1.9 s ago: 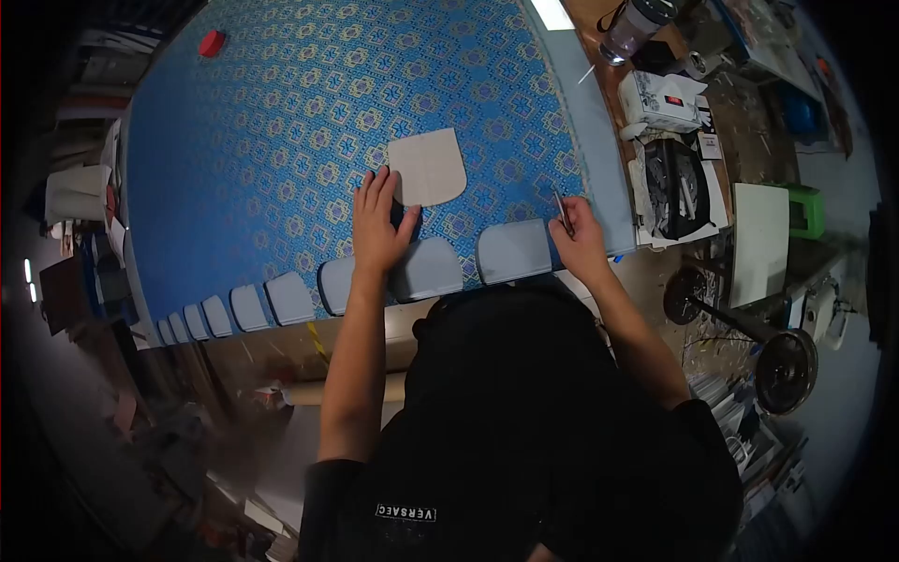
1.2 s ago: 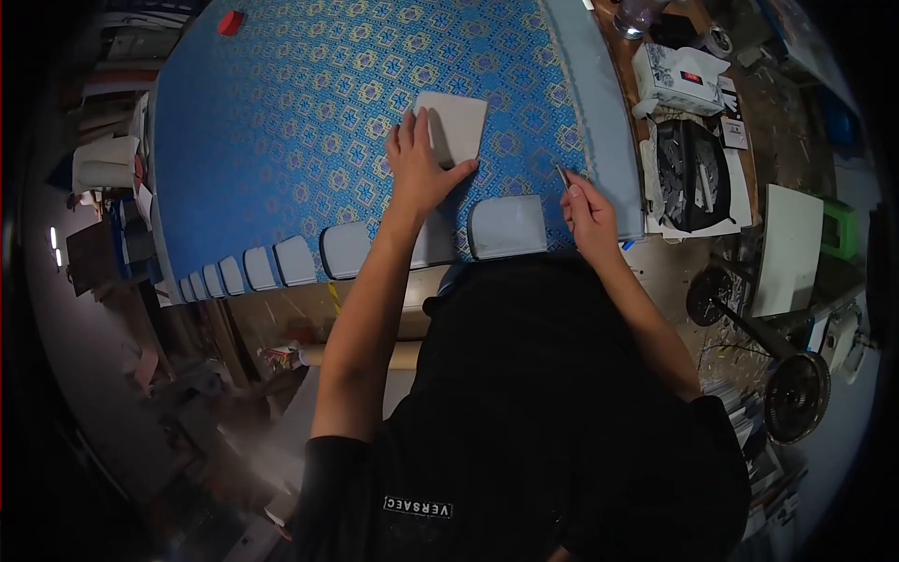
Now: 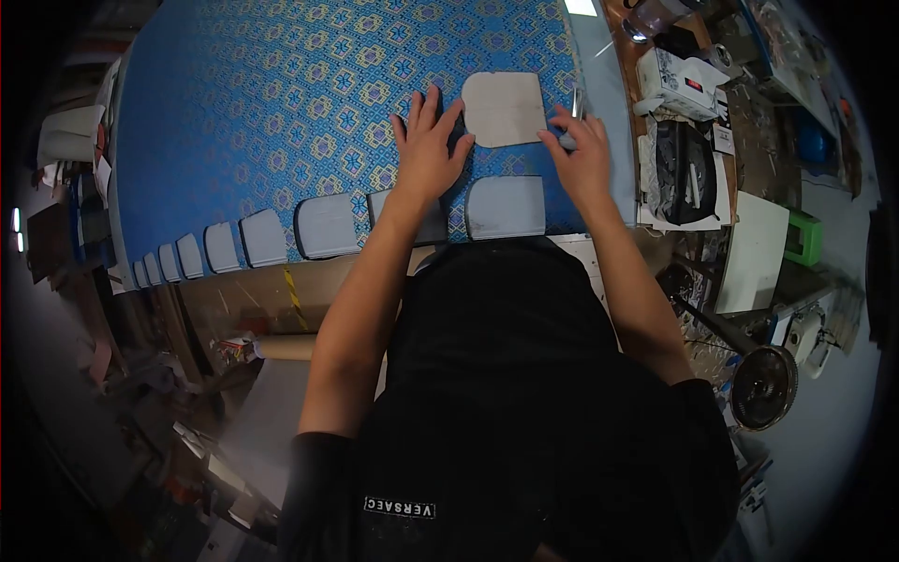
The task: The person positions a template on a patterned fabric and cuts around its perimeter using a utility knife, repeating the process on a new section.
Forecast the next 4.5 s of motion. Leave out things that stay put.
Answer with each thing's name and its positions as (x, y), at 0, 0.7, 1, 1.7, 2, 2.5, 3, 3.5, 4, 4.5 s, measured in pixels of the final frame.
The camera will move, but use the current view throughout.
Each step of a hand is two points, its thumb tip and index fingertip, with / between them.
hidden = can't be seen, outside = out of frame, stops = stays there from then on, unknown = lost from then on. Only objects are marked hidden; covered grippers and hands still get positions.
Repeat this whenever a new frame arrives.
beige rounded cardboard template: (503, 110) (495, 123) (494, 124) (494, 123) (494, 122) (495, 124) (495, 129) (494, 128) stops
gray utility knife: (573, 118) (552, 132) (552, 133) (553, 131) (553, 133) (553, 136) (556, 148) (556, 144) (553, 136) (552, 131)
left hand: (470, 139)/(459, 101) (466, 154)/(456, 120) (466, 156)/(454, 121) (472, 163)/(456, 122) (473, 163)/(454, 121) (471, 168)/(455, 124) (473, 171)/(457, 124) (473, 170)/(457, 122) (470, 165)/(454, 124) (465, 159)/(455, 121)
right hand: (547, 132)/(554, 122) (527, 157)/(534, 144) (526, 156)/(533, 143) (526, 156)/(533, 144) (527, 156)/(534, 143) (528, 158)/(532, 145) (528, 163)/(532, 153) (528, 162)/(532, 152) stops

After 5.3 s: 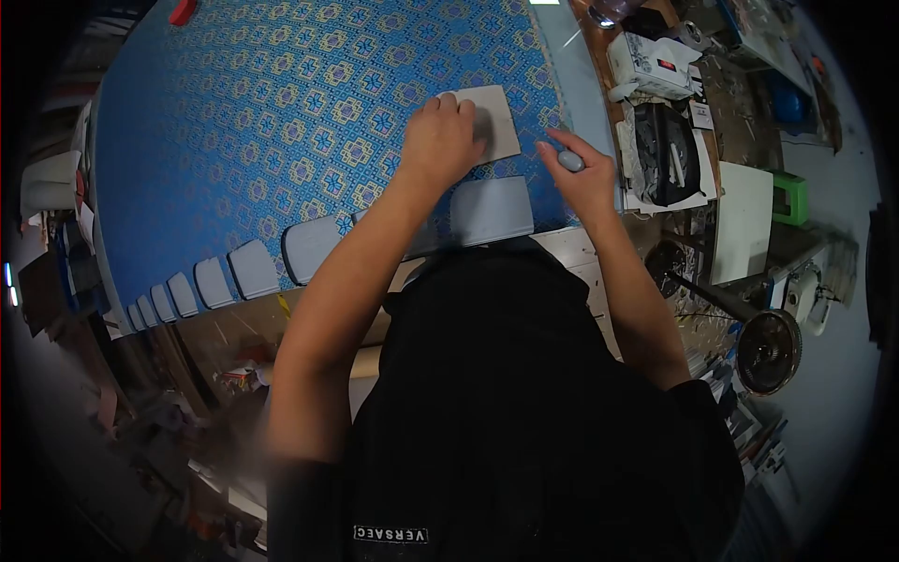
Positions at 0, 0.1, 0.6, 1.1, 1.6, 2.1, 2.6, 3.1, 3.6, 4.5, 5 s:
gray utility knife: (565, 152) (571, 155) (553, 161) (550, 161) (543, 154) (542, 153) (542, 151) (540, 161) (521, 97) (516, 71) (468, 76)
left hand: (476, 148)/(468, 113) (491, 144)/(482, 98) (491, 145)/(486, 95) (491, 147)/(485, 97) (498, 149)/(484, 98) (500, 148)/(485, 96) (499, 149)/(488, 94) (497, 148)/(489, 96) (489, 141)/(489, 96) (486, 132)/(476, 99) (483, 126)/(471, 100)
right hand: (538, 150)/(548, 138) (549, 149)/(558, 140) (548, 166)/(557, 154) (542, 165)/(548, 152) (535, 157)/(545, 148) (534, 157)/(546, 148) (535, 154)/(545, 145) (531, 162)/(543, 156) (511, 96)/(520, 89) (517, 78)/(508, 64) (469, 82)/(458, 70)

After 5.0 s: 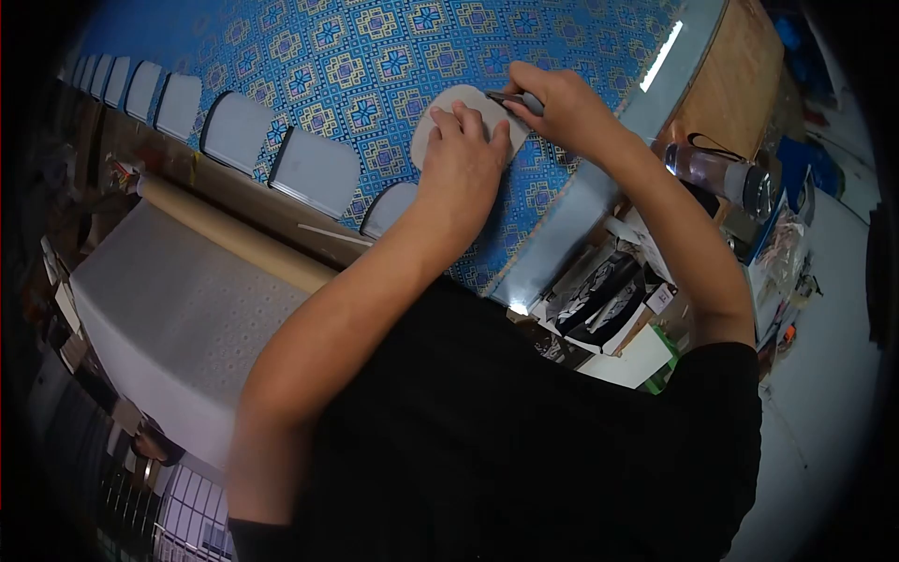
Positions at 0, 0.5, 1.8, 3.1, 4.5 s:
gray utility knife: (515, 100) (492, 77) (424, 97) (501, 217) (428, 184)
left hand: (480, 151)/(495, 119) (474, 154)/(497, 115) (472, 160)/(479, 124) (470, 174)/(477, 104) (435, 141)/(465, 117)
right hand: (510, 105)/(513, 87) (486, 83)/(487, 69) (431, 112)/(422, 103) (501, 226)/(507, 215) (418, 188)/(430, 178)

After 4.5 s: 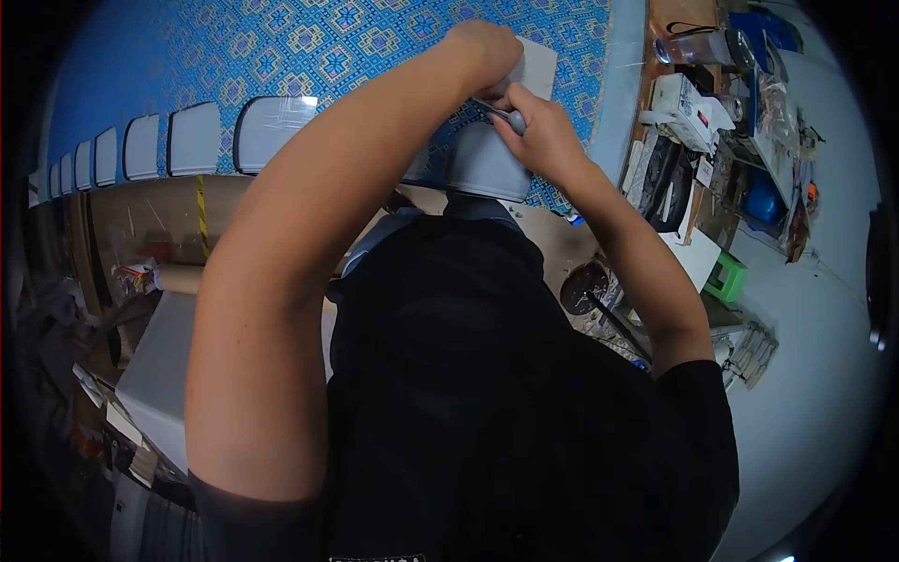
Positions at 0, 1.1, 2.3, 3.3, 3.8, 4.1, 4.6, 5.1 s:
beige rounded cardboard template: (514, 66) (522, 80) (512, 67) outside stops
gray utility knife: (500, 112) (479, 88) (566, 102) (578, 18) stops
left hand: (478, 86)/(495, 60) (473, 72)/(494, 60) (471, 104)/(475, 56) (492, 10)/outside stops
right hand: (491, 120)/(500, 106) (468, 86)/(486, 87) (543, 105)/(558, 84) (554, 28)/(569, 12) stops

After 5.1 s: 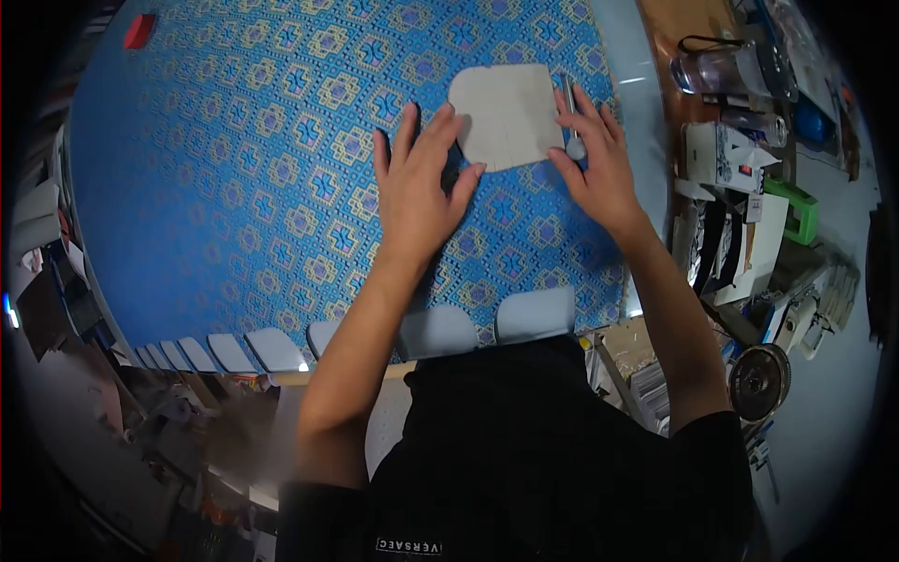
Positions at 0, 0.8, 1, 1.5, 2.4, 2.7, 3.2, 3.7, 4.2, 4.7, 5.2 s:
gray utility knife: (572, 118) (570, 120) (568, 121) (572, 120) (598, 173) (596, 170) (596, 161) (596, 156) (578, 95) (575, 73) (573, 48)
right hand: (552, 149)/(560, 117) (553, 154)/(559, 126) (553, 154)/(558, 126) (552, 150)/(560, 122) (589, 178)/(601, 163) (587, 173)/(601, 160) (588, 169)/(599, 156) (586, 164)/(599, 148) (568, 94)/(586, 83) (559, 74)/(577, 63) (570, 68)/(567, 51)

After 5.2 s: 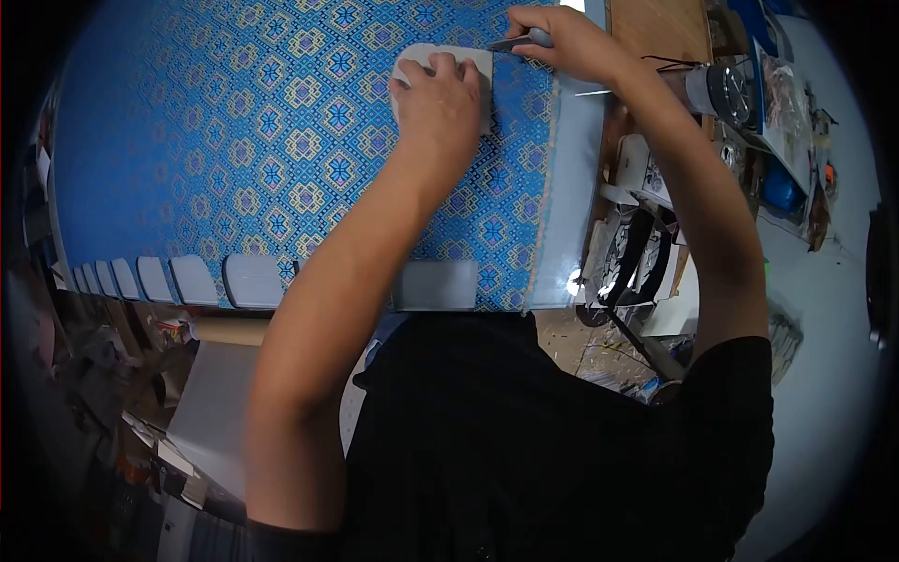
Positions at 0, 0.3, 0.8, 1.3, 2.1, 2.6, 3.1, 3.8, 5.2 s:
gray utility knife: (521, 41) (499, 32) (451, 25) (425, 22) (391, 34) (385, 79) (444, 99) (524, 136) (469, 134)
left hand: (459, 107)/(463, 63) (459, 105)/(460, 61) (463, 110)/(456, 61) (465, 109)/(455, 61) (469, 115)/(451, 67) (465, 111)/(452, 63) (449, 104)/(442, 64) unknown
right hand: (513, 58)/(515, 43) (493, 51)/(489, 35) (451, 36)/(444, 20) (433, 36)/(421, 22) (400, 52)/(386, 42) (383, 91)/(369, 84) (414, 17)/(400, 4) (518, 148)/(508, 136) (467, 139)/(457, 127)

